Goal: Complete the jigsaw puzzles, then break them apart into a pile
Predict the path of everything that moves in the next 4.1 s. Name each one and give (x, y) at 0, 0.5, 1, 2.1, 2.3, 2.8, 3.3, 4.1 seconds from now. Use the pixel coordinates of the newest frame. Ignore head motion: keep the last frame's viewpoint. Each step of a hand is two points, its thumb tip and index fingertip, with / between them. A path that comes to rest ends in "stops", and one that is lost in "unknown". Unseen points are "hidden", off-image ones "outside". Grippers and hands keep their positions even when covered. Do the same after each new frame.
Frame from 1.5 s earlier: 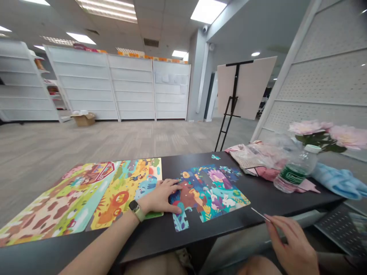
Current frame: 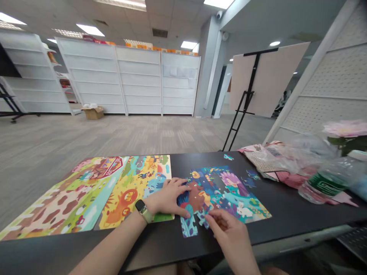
teal patterned edge puzzle piece: (202, 218) (209, 226) hidden hidden hidden hidden hidden hidden
left hand: (192, 221)/(193, 190) (192, 222)/(194, 189) (189, 218)/(203, 223) (206, 230)/(205, 227) (210, 245)/(204, 235) (204, 234)/(200, 231) (199, 187)/(204, 185) (180, 173)/(185, 171)
right hand: (210, 214)/(209, 216) (206, 235)/(206, 230) (210, 239)/(203, 226) (202, 242)/(198, 219) (193, 246)/(198, 226) (204, 254)/(199, 229) (198, 252)/(200, 228) (203, 249)/(198, 228)

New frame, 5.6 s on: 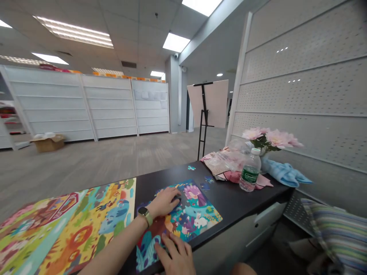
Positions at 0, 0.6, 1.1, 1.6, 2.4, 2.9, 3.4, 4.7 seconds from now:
left hand: (178, 199)/(182, 196) (145, 196)/(147, 191) (151, 202)/(153, 193) (149, 199)/(153, 192) (150, 200)/(154, 194) (155, 209)/(157, 200) (154, 209)/(155, 196) (176, 225)/(176, 207)
right hand: (157, 269)/(155, 244) (154, 246)/(155, 222) (217, 168)/(220, 166) (219, 170)/(222, 167) (212, 186)/(211, 183) (216, 194)/(214, 190) stops

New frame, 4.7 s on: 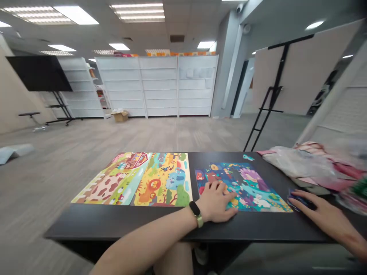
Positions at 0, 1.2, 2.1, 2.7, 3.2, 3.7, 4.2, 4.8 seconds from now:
dark blue leaf-patterned puzzle piece: (298, 199) (305, 200) (289, 186) (288, 186) (288, 186) (293, 185) (292, 187) (290, 188)
left hand: (241, 213)/(238, 194) (233, 198)/(243, 192) (237, 198)/(240, 194) (226, 189)/(228, 180) (241, 204)/(247, 194) (221, 180)/(225, 169) (210, 177)/(210, 169) (196, 163)/(199, 157)
right hand: (292, 201)/(291, 195) (303, 207)/(296, 194) (294, 189)/(289, 185) (293, 190)/(286, 185) (291, 190)/(285, 186) (296, 188)/(293, 183) (296, 189)/(292, 185) (296, 193)/(289, 185)

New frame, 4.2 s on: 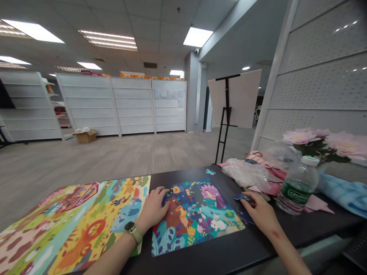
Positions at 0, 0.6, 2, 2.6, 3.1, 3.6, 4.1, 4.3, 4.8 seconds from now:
dark blue leaf-patterned puzzle piece: (241, 198) (241, 198) (237, 191) (184, 207) (182, 204) (180, 203) (168, 188) (169, 189) (171, 189)
left hand: (168, 201)/(170, 191) (154, 186)/(157, 179) (161, 197)/(167, 192) (186, 215)/(190, 200) (182, 208)/(184, 198) (181, 206)/(183, 193) (168, 183)/(171, 182) (167, 185)/(170, 183) (168, 190)/(172, 187)
right hand: (244, 199)/(242, 195) (245, 203)/(241, 195) (238, 195)/(240, 191) (197, 224)/(189, 204) (209, 205)/(200, 195) (217, 184)/(216, 180) (216, 186)/(214, 183) stops

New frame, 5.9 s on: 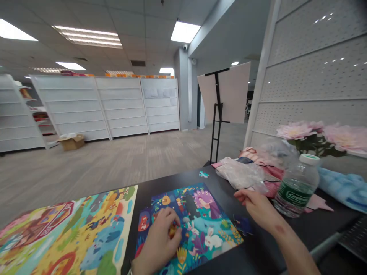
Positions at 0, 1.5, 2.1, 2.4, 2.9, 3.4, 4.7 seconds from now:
light turquoise puzzle piece: (204, 174) (204, 174) (204, 174) (204, 174) (204, 174) (204, 174) (214, 185)
dark blue and teal puzzle piece: (174, 225) (146, 201) (148, 199) (147, 199) (146, 202) stops
navy blue puzzle piece: (244, 225) (217, 198) (217, 200) (220, 201) hidden hidden hidden
left hand: (176, 230)/(178, 231) (149, 197)/(152, 196) (145, 200)/(152, 198) (147, 195)/(151, 194) (155, 222)/(153, 206) (156, 229)/(155, 209) (155, 229)/(155, 208)
right hand: (241, 199)/(232, 198) (218, 201)/(215, 197) (217, 202)/(213, 201) (220, 202)/(215, 202) (235, 208)/(228, 206) (228, 237)/(219, 223) (212, 186)/(214, 186)

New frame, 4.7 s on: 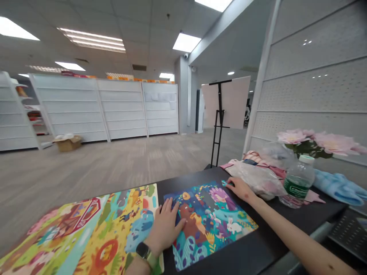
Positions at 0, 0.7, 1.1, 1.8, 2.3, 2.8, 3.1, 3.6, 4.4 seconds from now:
light turquoise puzzle piece: (225, 184) (222, 186) (225, 185) (214, 192) (205, 197) (203, 197) (207, 200) hidden hidden
left hand: (184, 220)/(179, 204) (185, 220)/(180, 203) (185, 220)/(180, 204) (215, 197)/(217, 189) (203, 197)/(206, 192) (207, 202)/(207, 190) (211, 207)/(211, 193) (214, 210)/(215, 207) (208, 202)/(212, 204)
right hand: (225, 185)/(227, 185) (222, 187)/(217, 180) (227, 186)/(222, 181) (225, 191)/(217, 185) (228, 187)/(222, 186) (229, 191)/(223, 191) (229, 192)/(222, 191) (227, 194)/(221, 196) (219, 230)/(213, 220)

